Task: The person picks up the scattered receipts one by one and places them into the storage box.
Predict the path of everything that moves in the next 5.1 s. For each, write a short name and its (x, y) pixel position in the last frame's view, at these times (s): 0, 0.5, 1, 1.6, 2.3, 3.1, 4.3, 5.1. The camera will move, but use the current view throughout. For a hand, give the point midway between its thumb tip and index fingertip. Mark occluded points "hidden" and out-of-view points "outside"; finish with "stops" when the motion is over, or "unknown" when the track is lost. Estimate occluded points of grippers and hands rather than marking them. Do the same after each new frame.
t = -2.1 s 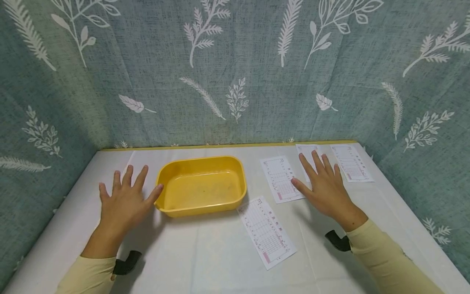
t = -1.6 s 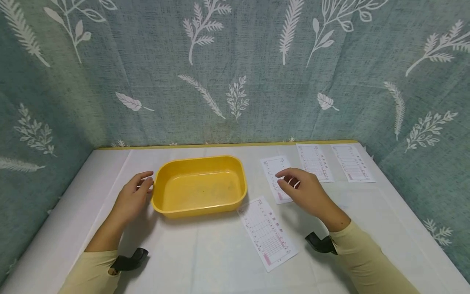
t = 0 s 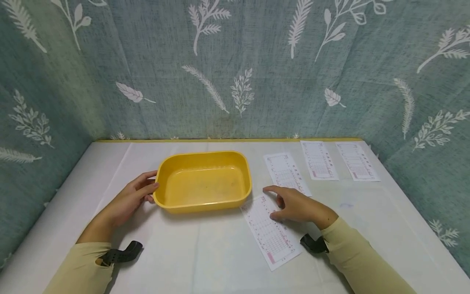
white paper receipt: (270, 231) (270, 231) (270, 231) (272, 234) (273, 236) (272, 237) (273, 237) (269, 241)
right hand: (260, 202) (261, 205) (262, 207) (263, 210) (259, 211) (257, 211) (271, 218) (269, 220)

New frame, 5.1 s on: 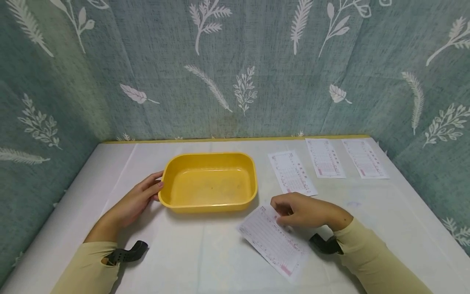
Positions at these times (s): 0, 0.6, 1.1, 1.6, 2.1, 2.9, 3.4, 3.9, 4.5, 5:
yellow plastic storage box: (209, 183) (209, 183) (211, 185) (215, 188) (219, 190) stops
white paper receipt: (274, 240) (265, 228) (264, 217) (265, 207) (264, 202) (261, 197) (259, 196) (239, 187) (231, 177) (224, 181)
left hand: (161, 177) (162, 177) (164, 178) (168, 180) (170, 182) stops
right hand: (273, 219) (267, 211) (268, 201) (268, 193) (271, 190) (267, 189) (265, 184) (246, 181) (237, 170) (229, 168)

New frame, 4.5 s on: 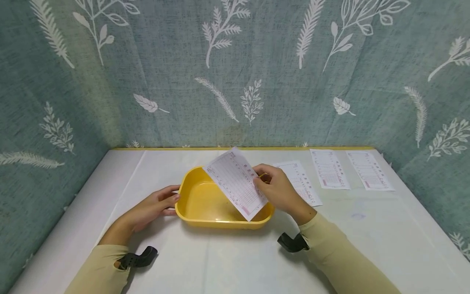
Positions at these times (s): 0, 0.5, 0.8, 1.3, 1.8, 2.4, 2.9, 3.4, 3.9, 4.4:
white paper receipt: (237, 184) (230, 187) (228, 191) (228, 198) (229, 202) (227, 205) stops
right hand: (243, 177) (236, 176) (235, 178) (231, 184) (230, 188) (229, 191) (229, 195) stops

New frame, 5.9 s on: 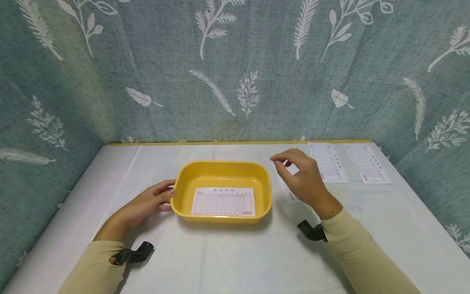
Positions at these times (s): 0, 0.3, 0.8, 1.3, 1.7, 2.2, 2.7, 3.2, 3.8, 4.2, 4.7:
right hand: (267, 162) (276, 160) (282, 164) (290, 167) (292, 171) (297, 178) (296, 178) (297, 177) (297, 180) stops

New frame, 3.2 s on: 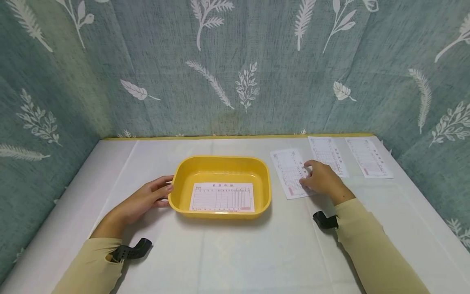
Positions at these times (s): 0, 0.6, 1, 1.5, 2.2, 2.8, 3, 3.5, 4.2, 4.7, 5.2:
white paper receipt: (293, 173) (293, 173) (292, 174) (290, 174) (290, 172) (291, 167) (291, 161) (292, 152) (291, 143) (287, 139) (277, 143)
right hand: (297, 172) (297, 175) (296, 176) (297, 178) (298, 176) (300, 163) (302, 159) (306, 152) (305, 146) (301, 143) (294, 145)

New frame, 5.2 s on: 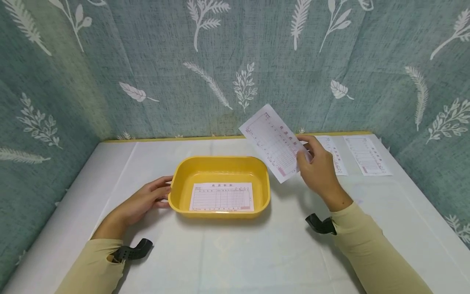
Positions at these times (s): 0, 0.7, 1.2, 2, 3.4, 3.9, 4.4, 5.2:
white paper receipt: (274, 143) (260, 154) (249, 161) (227, 171) (218, 181) (218, 187) (218, 190) (217, 191)
right hand: (291, 144) (275, 153) (263, 158) (240, 164) (226, 170) (228, 177) (229, 181) (230, 183)

